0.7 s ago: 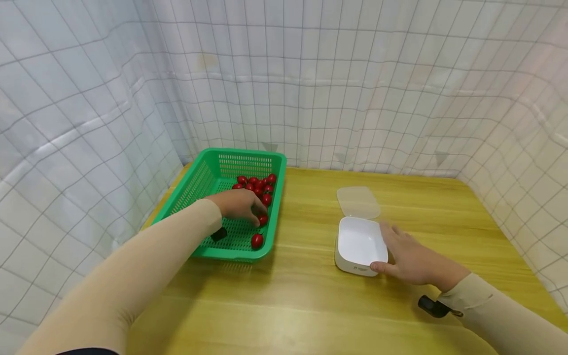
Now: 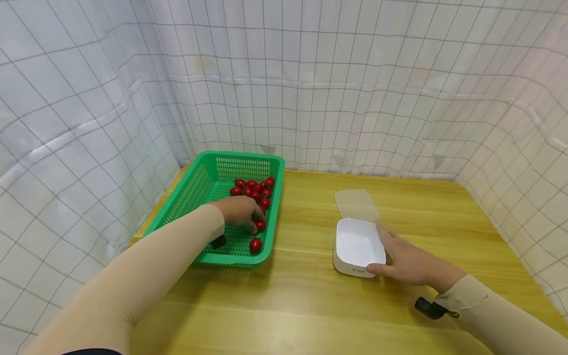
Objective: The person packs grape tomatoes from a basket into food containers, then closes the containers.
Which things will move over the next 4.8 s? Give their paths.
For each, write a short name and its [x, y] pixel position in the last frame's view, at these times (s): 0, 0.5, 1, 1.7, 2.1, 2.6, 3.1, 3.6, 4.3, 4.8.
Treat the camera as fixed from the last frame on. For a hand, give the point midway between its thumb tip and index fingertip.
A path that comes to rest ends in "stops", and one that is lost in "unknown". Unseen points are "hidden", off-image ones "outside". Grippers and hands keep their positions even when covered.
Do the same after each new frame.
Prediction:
red grape tomato: [260, 226] [261, 224] [261, 213] [281, 186] [319, 198] [351, 226] [347, 230] [349, 229] [350, 246] [358, 262]
left hand: [253, 229] [254, 226] [254, 214] [276, 190] [311, 205] [341, 232] [338, 236] [341, 235] [345, 234] [334, 216]

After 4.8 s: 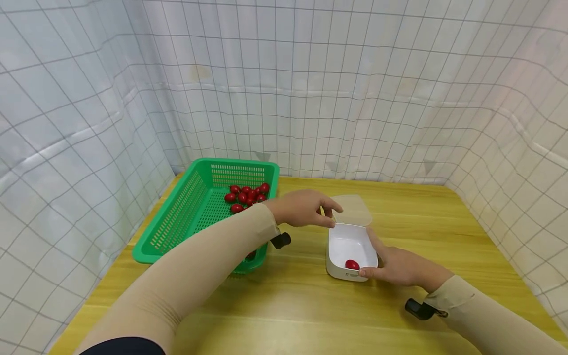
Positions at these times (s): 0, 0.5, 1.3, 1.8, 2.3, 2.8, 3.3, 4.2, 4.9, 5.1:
red grape tomato: [251, 255] [251, 255] [251, 255] [251, 255] [250, 252] [252, 248] [253, 247] [254, 221] [273, 195] [286, 195]
left hand: [328, 220] [268, 200] [244, 239] [242, 248] [242, 249] [242, 247] [241, 246] [243, 223] [265, 198] [278, 198]

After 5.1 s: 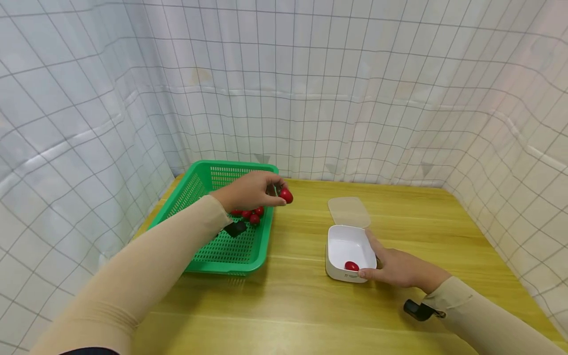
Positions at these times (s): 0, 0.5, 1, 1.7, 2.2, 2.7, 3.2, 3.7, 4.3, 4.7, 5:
red grape tomato: [286, 196] [322, 205] [346, 220] [346, 226] [347, 228] [335, 241] stops
left hand: [278, 199] [313, 209] [336, 225] [336, 230] [337, 231] [337, 220] [277, 186] [243, 206] [249, 221] stops

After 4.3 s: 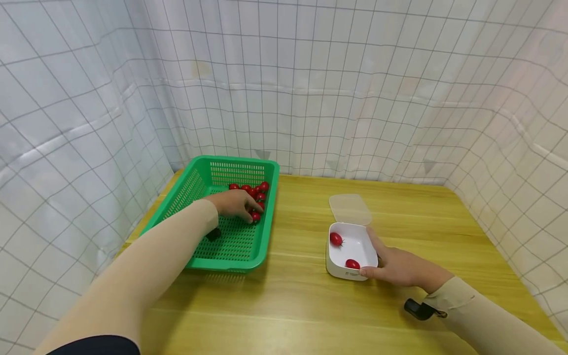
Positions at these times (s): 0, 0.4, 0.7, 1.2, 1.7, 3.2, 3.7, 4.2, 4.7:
red grape tomato: [255, 217] [255, 217] [256, 216] [256, 217] [257, 217] [298, 196] [327, 211] [348, 228] [355, 234]
left hand: [249, 218] [250, 218] [250, 219] [250, 218] [251, 219] [291, 199] [318, 213] [337, 231] [343, 235]

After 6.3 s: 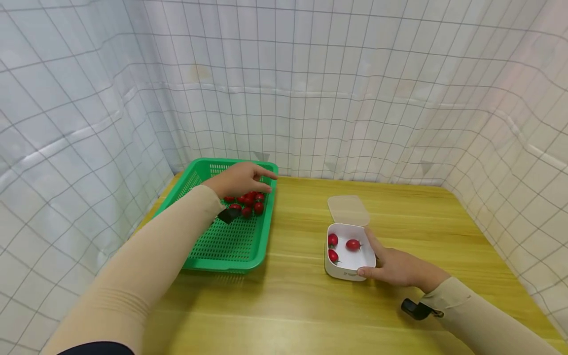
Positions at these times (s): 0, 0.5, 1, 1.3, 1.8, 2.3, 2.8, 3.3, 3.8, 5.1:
red grape tomato: [247, 212] [247, 212] [247, 212] [246, 213] [250, 215] [251, 216] [251, 216] [251, 216] [252, 216] [279, 193]
left hand: [267, 185] [235, 196] [238, 211] [238, 213] [241, 216] [243, 217] [243, 217] [242, 217] [243, 216] [271, 195]

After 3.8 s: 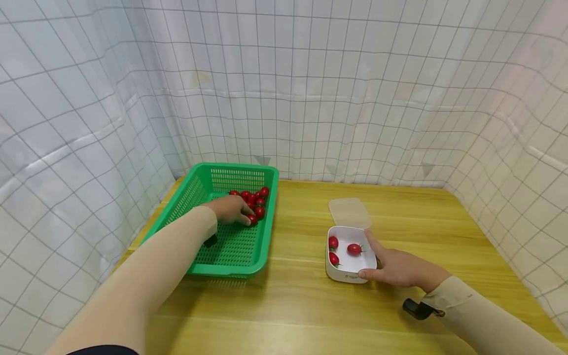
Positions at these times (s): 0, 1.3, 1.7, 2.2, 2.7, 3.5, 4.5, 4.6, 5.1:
red grape tomato: [253, 220] [280, 197] [301, 204] [314, 209] [325, 215] [345, 231] [343, 256] stops
left hand: [244, 220] [273, 198] [294, 207] [306, 212] [317, 219] [337, 234] [344, 235] [340, 231] [278, 193]

